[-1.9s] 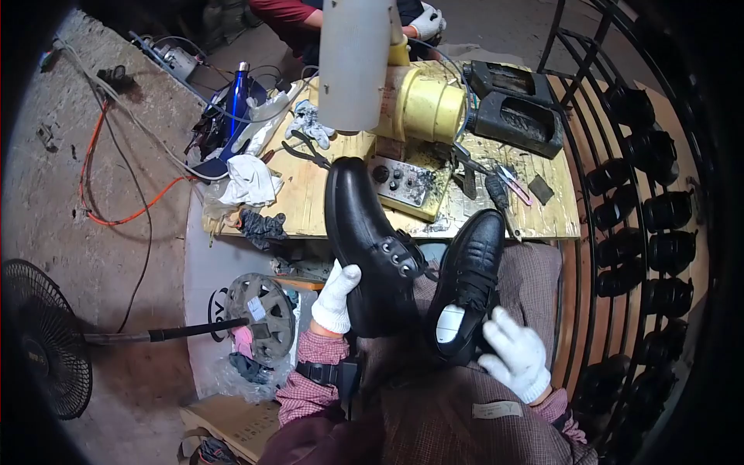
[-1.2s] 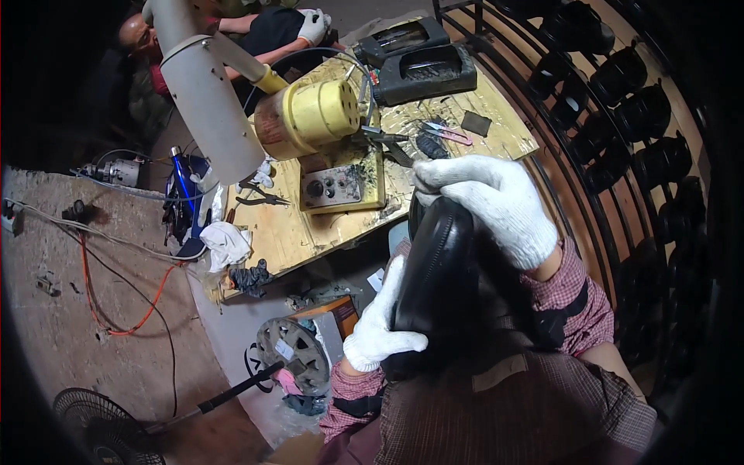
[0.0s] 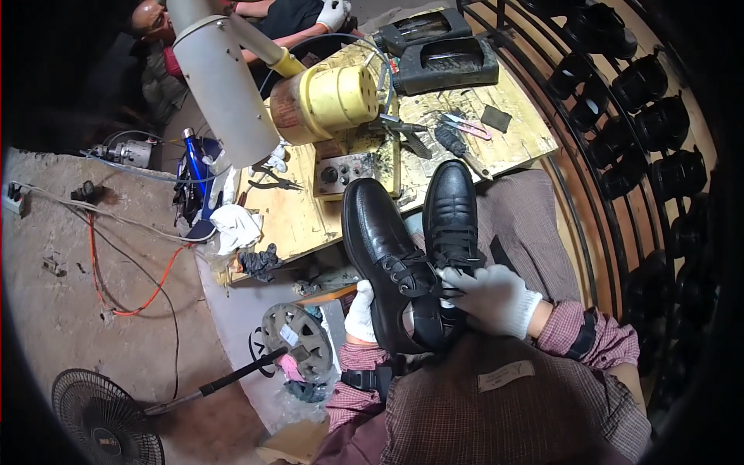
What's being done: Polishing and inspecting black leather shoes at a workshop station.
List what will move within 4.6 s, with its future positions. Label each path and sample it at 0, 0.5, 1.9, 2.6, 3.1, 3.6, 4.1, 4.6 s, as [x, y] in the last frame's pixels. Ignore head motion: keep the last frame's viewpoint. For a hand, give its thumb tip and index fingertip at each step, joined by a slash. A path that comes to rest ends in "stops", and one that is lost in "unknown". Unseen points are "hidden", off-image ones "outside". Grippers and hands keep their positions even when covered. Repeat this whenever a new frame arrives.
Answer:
black leather lace-up shoe: [393, 267] [430, 270] hidden hidden hidden hidden hidden hidden
black leather lace-up shoe: [452, 238] [523, 258] hidden hidden hidden hidden hidden hidden
black leather lace-up shoe: [607, 142] [607, 142] [608, 149] [593, 240] [356, 255] [317, 216] [331, 256] [365, 273]
black leather lace-up shoe: [623, 174] [623, 174] [623, 179] [615, 210] [472, 262] [479, 259] [474, 248] [455, 249]
left hand: [352, 281]/[387, 267] [394, 265]/[425, 254] [406, 233]/[435, 227] [428, 253]/[456, 228] [303, 284]/[358, 230] [294, 216]/[313, 181] [308, 262]/[357, 227] [319, 304]/[358, 242]
right hand: [470, 314]/[453, 295] [508, 389]/[484, 360] [593, 167]/[599, 156] [607, 265]/[608, 249] [494, 307]/[481, 276] [506, 286]/[508, 245] [490, 292]/[481, 244] [405, 318]/[399, 300]

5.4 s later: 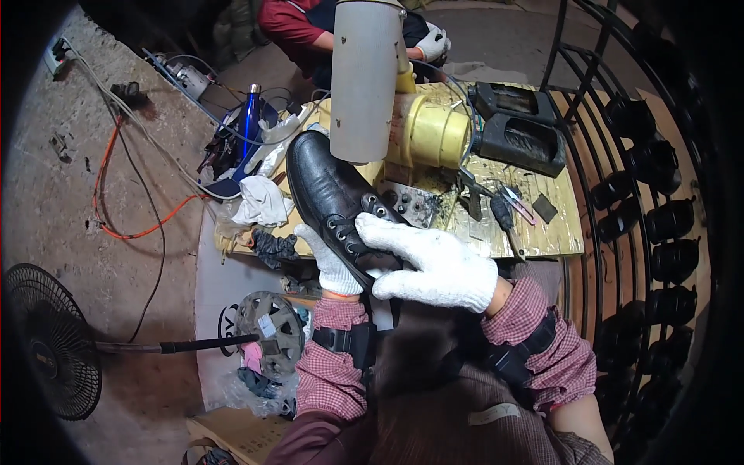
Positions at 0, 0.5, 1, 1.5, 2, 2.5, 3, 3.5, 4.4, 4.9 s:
black leather lace-up shoe: [344, 209] [367, 228] [335, 212] [368, 281] [359, 287] [349, 269] [353, 215] [334, 239] [473, 307] [473, 307]
black leather lace-up shoe: [487, 310] [487, 310] [487, 310] [487, 310] [487, 310] [487, 310] [487, 310] [491, 316] [373, 256] [351, 246]
small black polishing brush: [502, 215] [502, 215] [502, 215] [504, 213] [424, 322] [516, 218] stops
left hand: [293, 227]/[349, 195] [317, 218]/[376, 197] [269, 203]/[310, 174] [310, 255]/[347, 227] [325, 259]/[359, 237] [295, 261]/[341, 233] [321, 211]/[344, 185] [277, 240]/[310, 206] [377, 250]/[403, 234] [348, 240]/[378, 223]
right hand: [377, 290]/[365, 228] [483, 296]/[493, 249] [509, 329]/[524, 290] [511, 235]/[519, 196] [450, 340]/[435, 308] [519, 240]/[525, 208] [480, 362]/[491, 327] [490, 366]/[505, 347] [482, 358]/[483, 317] [502, 346]/[515, 308]

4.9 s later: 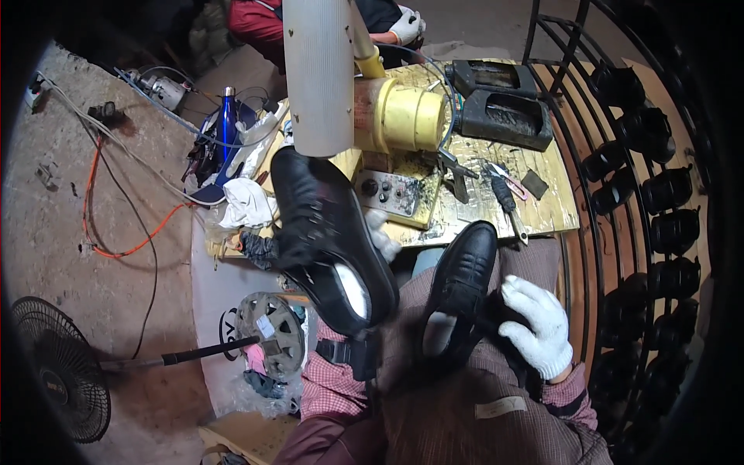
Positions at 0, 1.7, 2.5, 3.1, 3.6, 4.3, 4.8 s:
black leather lace-up shoe: [331, 242] [347, 211] [355, 271] [347, 251] [307, 203] [347, 280] [409, 297]
left hand: [329, 235]/[359, 214] [303, 222]/[351, 187] [327, 267]/[362, 240] [315, 248]/[347, 220] [273, 209]/[301, 179] [352, 277]/[386, 264] [382, 313]/[414, 297]
right hand: [499, 331]/[509, 291] [414, 283]/[412, 209] [390, 294]/[387, 250] [445, 224]/[480, 164] [523, 315]/[547, 278] [478, 337]/[499, 291] [459, 347]/[499, 249]

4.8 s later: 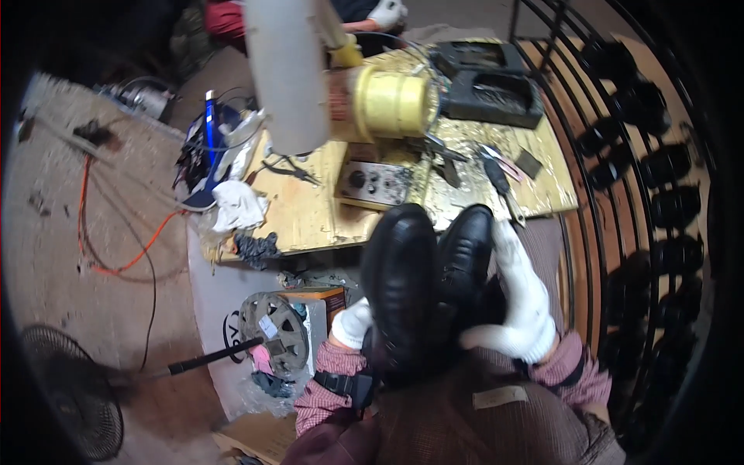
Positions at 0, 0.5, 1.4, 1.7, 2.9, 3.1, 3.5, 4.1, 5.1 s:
black leather lace-up shoe: [465, 267] [465, 267] [465, 267] [465, 267] [508, 301] [535, 286] [475, 291] [559, 267] hidden
black leather lace-up shoe: [405, 291] [409, 309] [412, 305] [419, 306] [405, 272] [427, 245] [498, 236] hidden hidden
small black polishing brush: [498, 179] [498, 179] [469, 221] [462, 237] [495, 169] stops
left hand: [380, 307]/[412, 287] [397, 315]/[410, 305] [377, 298]/[427, 293] [400, 298]/[438, 287] [371, 278]/[402, 264] [417, 267]/[431, 255] [459, 286]/[466, 273] [517, 272]/[515, 241] [426, 274]/[435, 262]
right hand: [459, 338]/[494, 236] [505, 237]/[498, 215] [480, 248]/[484, 205] [475, 264]/[473, 232] [532, 315]/[545, 269] [554, 315]/[562, 263] [505, 309]/[542, 266] [569, 282]/[587, 244] [605, 198]/[613, 201]

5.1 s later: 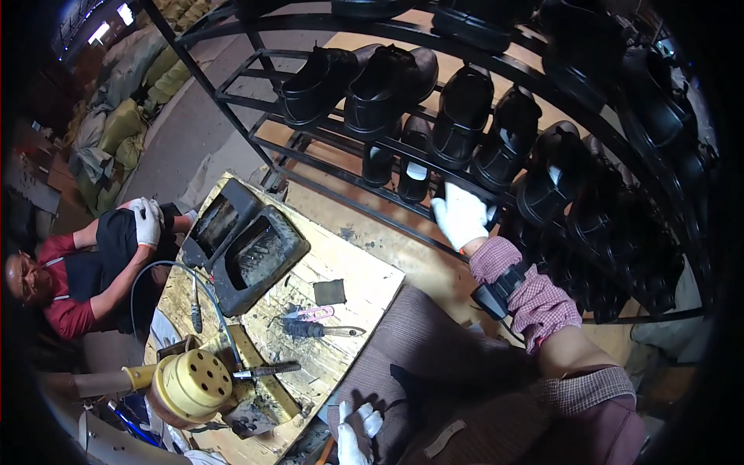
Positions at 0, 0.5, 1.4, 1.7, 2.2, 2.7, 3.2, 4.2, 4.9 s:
black leather lace-up shoe: [379, 157] [376, 169] outside outside outside outside outside outside [360, 464]
black leather lace-up shoe: [415, 166] [412, 161] [376, 416] [379, 433] [383, 421] stops
small black polishing brush: [309, 329] [309, 329] [309, 329] [309, 329] [309, 329] [309, 329] [309, 329] [309, 329] [344, 426]
left hand: [354, 417]/[354, 396] [348, 420]/[349, 398] outside/[331, 426] outside/[273, 437] outside/[235, 452] outside/[298, 450] outside/[229, 439] outside/[290, 449] outside/[353, 429]
right hand: [433, 200]/[443, 188] [373, 195]/[380, 184] [453, 457]/[415, 461] [432, 454]/[397, 437] [416, 440]/[383, 429] outside outside/[247, 461] [347, 330]/[319, 297] [369, 426]/[340, 405]

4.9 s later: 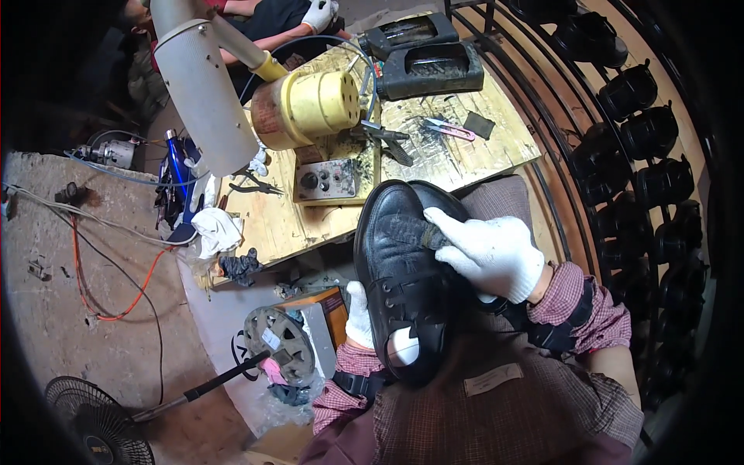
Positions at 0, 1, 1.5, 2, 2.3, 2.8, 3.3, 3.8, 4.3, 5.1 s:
black leather lace-up shoe: [401, 281] [399, 272] [407, 273] [396, 281] [352, 272] [384, 261] [400, 279] [318, 256] [253, 208] [406, 303]
black leather lace-up shoe: [459, 250] [459, 250] [459, 250] [459, 250] [459, 250] [459, 250] [459, 250] [459, 250] [449, 240] [392, 226]
small black polishing brush: [418, 232] [429, 210] [434, 199] [412, 225] [447, 141] stops
left hand: [351, 276]/[405, 257] [338, 267]/[393, 253] [346, 263]/[402, 245] [341, 280]/[401, 259] [310, 279]/[373, 251] [332, 278]/[382, 255] [351, 300]/[395, 267] [279, 273]/[328, 230] [213, 229]/[230, 192] [355, 275]/[356, 235]
right hand: [447, 241]/[439, 202] [455, 71]/[453, 66] [474, 223]/[453, 182] [449, 228]/[435, 190] [467, 158]/[466, 128] [474, 279]/[455, 227] [440, 213]/[416, 187] [490, 271]/[488, 203] [491, 260]/[483, 211] [455, 264]/[443, 206]

